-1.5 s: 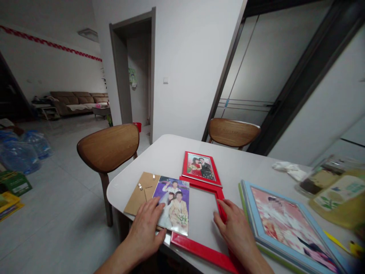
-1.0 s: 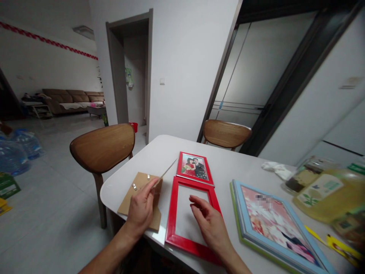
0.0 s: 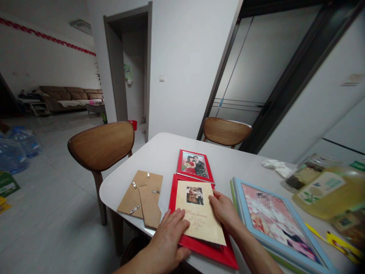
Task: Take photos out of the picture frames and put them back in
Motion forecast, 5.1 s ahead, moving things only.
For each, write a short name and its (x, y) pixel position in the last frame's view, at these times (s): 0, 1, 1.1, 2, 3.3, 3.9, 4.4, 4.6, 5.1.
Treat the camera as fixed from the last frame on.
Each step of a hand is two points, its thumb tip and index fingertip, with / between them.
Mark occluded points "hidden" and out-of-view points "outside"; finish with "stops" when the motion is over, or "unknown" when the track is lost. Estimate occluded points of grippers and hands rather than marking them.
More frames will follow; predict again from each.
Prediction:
red picture frame (purple wedding photo): (197, 228) (197, 228) (197, 228) (197, 228) (194, 209) (195, 207) (193, 211) (196, 214) (195, 214)
brown backing board with stand: (143, 197) (144, 197) (143, 196) (195, 208) (194, 206) (193, 204) (194, 207) (194, 212) (195, 211)
left hand: (186, 253)/(189, 225) (135, 229)/(137, 200) (131, 228)/(134, 202) (188, 236)/(188, 218) (193, 256)/(186, 235) (191, 256)/(186, 234) (191, 257)/(186, 233) (191, 256)/(185, 235) (193, 261)/(188, 233)
right hand: (209, 196)/(202, 188) (174, 202)/(173, 192) (152, 211)/(156, 199) (210, 234)/(207, 220) (205, 224)/(196, 216) (191, 213)/(184, 204) (183, 200)/(177, 198) (189, 186)/(187, 187) (192, 178)/(193, 183)

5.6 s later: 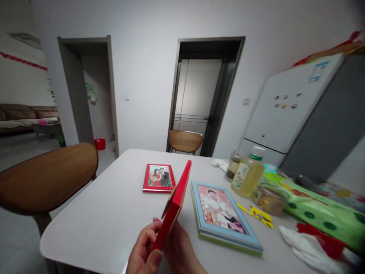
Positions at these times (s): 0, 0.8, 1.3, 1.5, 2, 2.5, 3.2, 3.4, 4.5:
red picture frame (purple wedding photo): (174, 204) (224, 208) stops
red picture frame (red dress couple photo): (159, 177) (159, 177) (160, 178) (159, 181) (155, 238) (146, 217) (155, 215) stops
photo of couple in red dress and suit: (159, 177) (159, 177) (160, 176) (160, 180) (157, 236) hidden hidden hidden hidden
brown backing board with stand: hidden hidden hidden hidden hidden (139, 218) (146, 214) stops
left hand: (158, 252)/(161, 242) (208, 222)/(205, 204) (172, 200)/(169, 183) (166, 205)/(163, 188) outside/(154, 270) (139, 233)/(122, 205) (141, 249)/(140, 229) (148, 254)/(147, 236) (148, 251)/(144, 238)
right hand: (172, 213)/(160, 217) (237, 201)/(234, 198) (191, 199)/(187, 191) (173, 204)/(171, 194) (177, 212)/(178, 201) (149, 226)/(151, 208) (161, 227)/(154, 220) (156, 231)/(150, 229) (167, 207)/(165, 203)

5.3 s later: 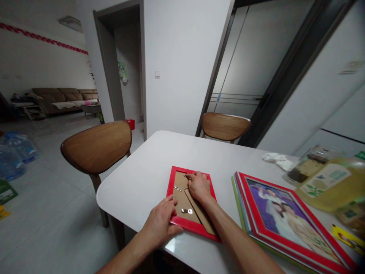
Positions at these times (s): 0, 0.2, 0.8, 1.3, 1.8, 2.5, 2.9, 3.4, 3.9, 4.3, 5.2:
red picture frame (red dress couple photo): (193, 201) (192, 201) (198, 218) (191, 199) (196, 200) (194, 204) (195, 206) (192, 206) stops
photo of couple in red dress and suit: hidden hidden hidden (190, 197) (194, 194) (161, 191) (165, 194) (166, 181) (193, 194) (195, 198) (189, 202)
brown backing board with stand: (192, 199) (191, 201) (188, 197) (143, 192) (130, 197) (130, 197) (130, 197) (130, 197) (130, 197) (130, 197) (134, 196)
left hand: (183, 230)/(179, 215) (181, 230)/(178, 218) (179, 207)/(174, 185) (132, 189)/(131, 179) (182, 211)/(178, 187) (147, 195)/(146, 183) (155, 209)/(154, 190) (158, 199)/(168, 185) (177, 195)/(170, 181) (186, 228)/(184, 203) (151, 216)/(152, 193)
right hand: (190, 178)/(186, 174) (190, 184)/(189, 177) (193, 196)/(191, 187) (210, 198)/(211, 189) (214, 194)/(219, 179) (213, 199)/(215, 188) (211, 198)/(212, 190) (177, 179)/(181, 169) (207, 190)/(203, 181) (208, 190)/(200, 183) (192, 192)/(193, 183)

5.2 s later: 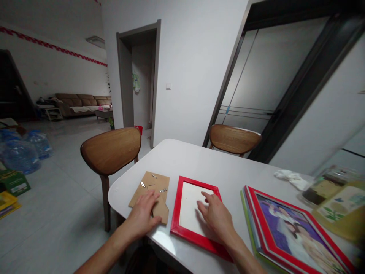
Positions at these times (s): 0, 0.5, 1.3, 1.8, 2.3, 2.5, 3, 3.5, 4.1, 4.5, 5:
red picture frame (red dress couple photo): (198, 213) (198, 213) (198, 213) (201, 207) (200, 206) (200, 205) (202, 208) (200, 207) (199, 207) (200, 209) (217, 184)
brown backing board with stand: (152, 194) (151, 194) (206, 207) (204, 204) (202, 201) (202, 200) (202, 204) (201, 202) (197, 203) (198, 204) (232, 180)
left hand: (159, 219)/(161, 198) (144, 213)/(145, 192) (198, 236)/(195, 211) (193, 223)/(196, 217) (196, 244)/(190, 228) (197, 244)/(190, 228) (196, 244)/(189, 228) (195, 242)/(190, 229) (197, 244)/(190, 229) (197, 250)/(192, 225) (197, 208)/(197, 210)
right hand: (200, 200)/(201, 192) (158, 207)/(157, 189) (216, 228)/(211, 216) (212, 229)/(209, 216) (200, 236)/(193, 225) (201, 236)/(194, 226) (215, 207)/(210, 206) (185, 196)/(182, 199) (192, 186)/(190, 189) (193, 180)/(195, 183) (214, 202)/(200, 201)

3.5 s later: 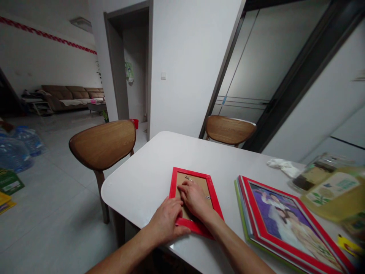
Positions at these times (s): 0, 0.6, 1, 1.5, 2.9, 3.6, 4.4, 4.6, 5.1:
red picture frame (purple wedding photo): (288, 221) (288, 221) (288, 221) (288, 221) (230, 197) (206, 159) stops
red picture frame (red dress couple photo): (194, 199) (193, 200) (194, 201) (211, 177) (242, 179) (215, 158) (215, 158) (215, 158) (205, 160)
photo of couple in red dress and suit: hidden hidden hidden hidden (240, 176) (215, 156) (215, 156) (215, 156) (205, 159)
brown backing board with stand: (194, 197) (192, 200) (192, 200) (198, 172) hidden hidden hidden hidden hidden
stack of blue and green picture frames: (247, 228) (247, 228) (247, 228) (247, 228) (230, 203) (202, 173) stops
left hand: (189, 233)/(184, 220) (191, 234)/(185, 221) (191, 240)/(186, 217) (191, 202)/(191, 202) unknown
right hand: (180, 189)/(177, 191) (187, 178)/(185, 180) (188, 172)/(190, 174) (208, 194)/(195, 193) (252, 186)/(247, 183) (223, 158)/(229, 149) (241, 144)/(229, 169) (227, 147)/(219, 170) (204, 178)/(200, 172)

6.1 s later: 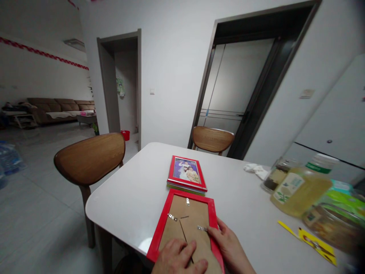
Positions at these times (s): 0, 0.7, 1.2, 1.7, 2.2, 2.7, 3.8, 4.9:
red picture frame (red dress couple photo): (187, 232) (187, 215) (190, 216) (187, 214) (186, 214) (188, 217) (191, 231) (201, 210)
brown backing board with stand: (187, 229) (187, 213) (189, 215) (186, 213) (186, 212) (186, 217) (188, 210) (169, 200)
left hand: (202, 268)/(206, 261) (198, 256)/(202, 236) (167, 220)/(171, 201) (165, 220)/(169, 201) (165, 220)/(169, 202) (165, 221)/(169, 202) (171, 216)/(170, 203) (154, 194)/(156, 190)
right hand: (207, 223)/(201, 213) (206, 208)/(206, 206) (203, 206)/(199, 205) (172, 199)/(171, 202) (188, 233)/(182, 230) (186, 191)/(185, 192) (198, 219)/(194, 207) (183, 202)/(180, 193)

